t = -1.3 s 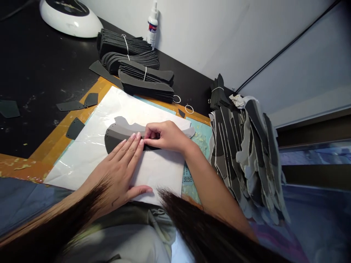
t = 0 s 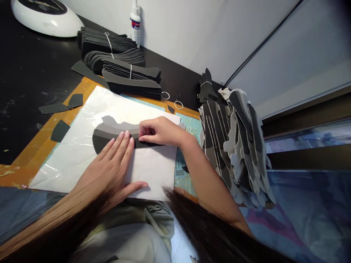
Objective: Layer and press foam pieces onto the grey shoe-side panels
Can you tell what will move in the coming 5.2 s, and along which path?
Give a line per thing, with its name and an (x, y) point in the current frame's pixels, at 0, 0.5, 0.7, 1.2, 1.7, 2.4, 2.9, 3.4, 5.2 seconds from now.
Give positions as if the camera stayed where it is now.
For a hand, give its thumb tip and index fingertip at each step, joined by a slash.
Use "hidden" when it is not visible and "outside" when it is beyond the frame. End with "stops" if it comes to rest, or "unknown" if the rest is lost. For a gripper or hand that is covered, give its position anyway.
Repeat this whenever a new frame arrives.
grey shoe panel with black foam layer: (131, 133) (131, 133) (131, 133) (131, 133) (131, 133) (130, 132) (131, 110) (140, 103) (286, 109)
left hand: (147, 183)/(136, 138) (146, 178)/(136, 137) (146, 178)/(137, 138) (146, 177)/(137, 139) (147, 178)/(141, 141) (81, 157)/(90, 144) (110, 123)/(103, 108) (129, 87)/(128, 98) (137, 136)/(147, 134)
right hand: (140, 140)/(143, 139) (144, 139)/(145, 139) (144, 139)/(145, 139) (148, 141)/(150, 139) (153, 149)/(145, 141) (142, 149)/(139, 126) (132, 120)/(138, 104) (142, 106)/(147, 100) (243, 130)/(254, 119)

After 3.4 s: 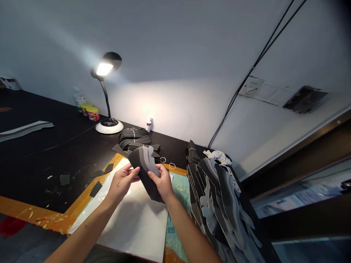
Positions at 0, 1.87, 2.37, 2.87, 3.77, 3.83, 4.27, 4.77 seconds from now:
grey shoe panel with black foam layer: (148, 170) (219, 177) (210, 176) stops
grey and white shoe panel with yellow logo: (25, 129) (25, 129) (25, 129) (25, 129) (25, 129) (25, 129) (25, 129) (18, 124)
left hand: (144, 167)/(142, 169) (143, 192)/(150, 191) (149, 203)/(153, 205) (123, 185)/(130, 172) (92, 167)/(94, 156) (72, 155)/(69, 146) outside (21, 121)/(24, 121)
right hand: (148, 172)/(152, 167) (216, 187)/(225, 177) (208, 191)/(219, 182) (204, 194)/(219, 179) (162, 200)/(156, 195) (162, 200)/(156, 196) (162, 199)/(157, 198) (161, 201)/(154, 202)

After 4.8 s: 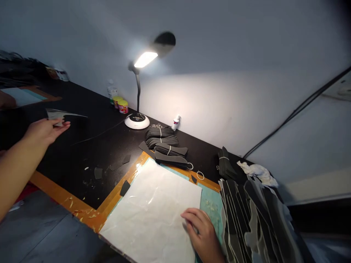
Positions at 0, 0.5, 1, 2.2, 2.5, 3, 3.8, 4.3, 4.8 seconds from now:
grey and white shoe panel with yellow logo: (62, 116) (160, 172) (165, 180) (166, 175) (166, 177) (164, 180) (163, 185) stops
banded bundle of black foam strips: (170, 149) (170, 149) (170, 149) (170, 149) (170, 149) (170, 149) (170, 149) (170, 149) (175, 141)
left hand: (65, 113)/(67, 113) (184, 234)/(180, 211) (149, 166)/(149, 167) (153, 160)/(151, 160) (154, 162)/(152, 161) (151, 163)/(152, 160) (153, 170)/(154, 161) (161, 147)/(163, 142) (177, 146)/(179, 139)
right hand: (189, 220)/(180, 219) (174, 186)/(169, 175) (191, 182)/(181, 176) (186, 175)/(184, 178) (187, 175)/(184, 179) (193, 174)/(188, 176) (190, 176)/(187, 181) (187, 178)/(186, 179) (187, 177)/(185, 178)

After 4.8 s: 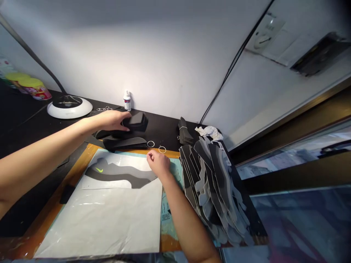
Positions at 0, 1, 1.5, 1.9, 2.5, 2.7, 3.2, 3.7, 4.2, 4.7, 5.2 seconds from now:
banded bundle of black foam strips: (125, 123) (62, 128) (92, 144) (128, 150) (129, 152) (130, 152) (118, 145) (112, 156) (129, 149) (131, 151) (129, 152)
loose stack of black foam strips: (124, 143) (134, 138) (153, 139) stops
left hand: (129, 129)/(130, 120) (70, 125)/(65, 123) (92, 154)/(97, 137) (112, 146)/(116, 138) (116, 157)/(119, 148) (116, 161)/(120, 146) (110, 152)/(113, 138) (116, 179)/(132, 152) (117, 154)/(120, 139) (116, 154)/(118, 142) (115, 153)/(117, 145)
right hand: (148, 156)/(147, 157) (138, 145)/(139, 141) (112, 148)/(112, 146) (141, 149)/(142, 145) (144, 149)/(142, 147) (145, 148)/(142, 147) (131, 154)/(135, 140) (111, 171)/(118, 151) (148, 150)/(150, 142) (149, 155)/(146, 143) (135, 155)/(138, 150)

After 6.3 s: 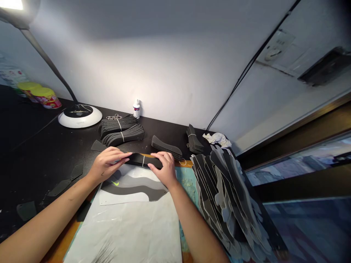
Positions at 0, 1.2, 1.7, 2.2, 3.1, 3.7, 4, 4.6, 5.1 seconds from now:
left hand: (128, 159)/(133, 155) (129, 157)/(129, 154) (128, 157)/(126, 156) (132, 167)/(132, 154) (128, 158)/(130, 148) (130, 158)/(130, 149) (133, 162)/(131, 149) (130, 160)/(134, 152) (131, 161)/(134, 152)
right hand: (150, 164)/(150, 155) (166, 157)/(165, 154) (167, 156)/(161, 155) (150, 164)/(154, 158) (146, 166)/(159, 150) (153, 161)/(159, 148) (154, 161)/(158, 148) (156, 157)/(156, 155) (163, 152)/(165, 145)

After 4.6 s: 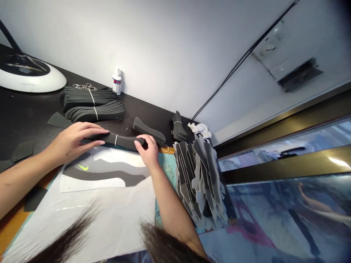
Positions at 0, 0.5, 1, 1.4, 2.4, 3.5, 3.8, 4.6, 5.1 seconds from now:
banded bundle of black foam strips: (178, 126) (178, 126) (177, 124) (141, 113) (118, 164) (114, 147) (117, 146) (118, 150) (147, 122)
left hand: (103, 142)/(109, 133) (104, 143)/(109, 133) (104, 144)/(109, 132) (100, 134)/(98, 117) (105, 180)/(105, 160) (95, 155)/(102, 136) (92, 161)/(104, 126) (86, 125)/(90, 127) (88, 126)/(90, 120)
right hand: (136, 141)/(136, 139) (145, 136)/(148, 129) (168, 118)/(174, 116) (148, 125)/(148, 112) (111, 159)/(112, 142) (142, 150)/(136, 138) (136, 155)/(136, 140) (137, 156)/(136, 142) (159, 139)/(160, 131)

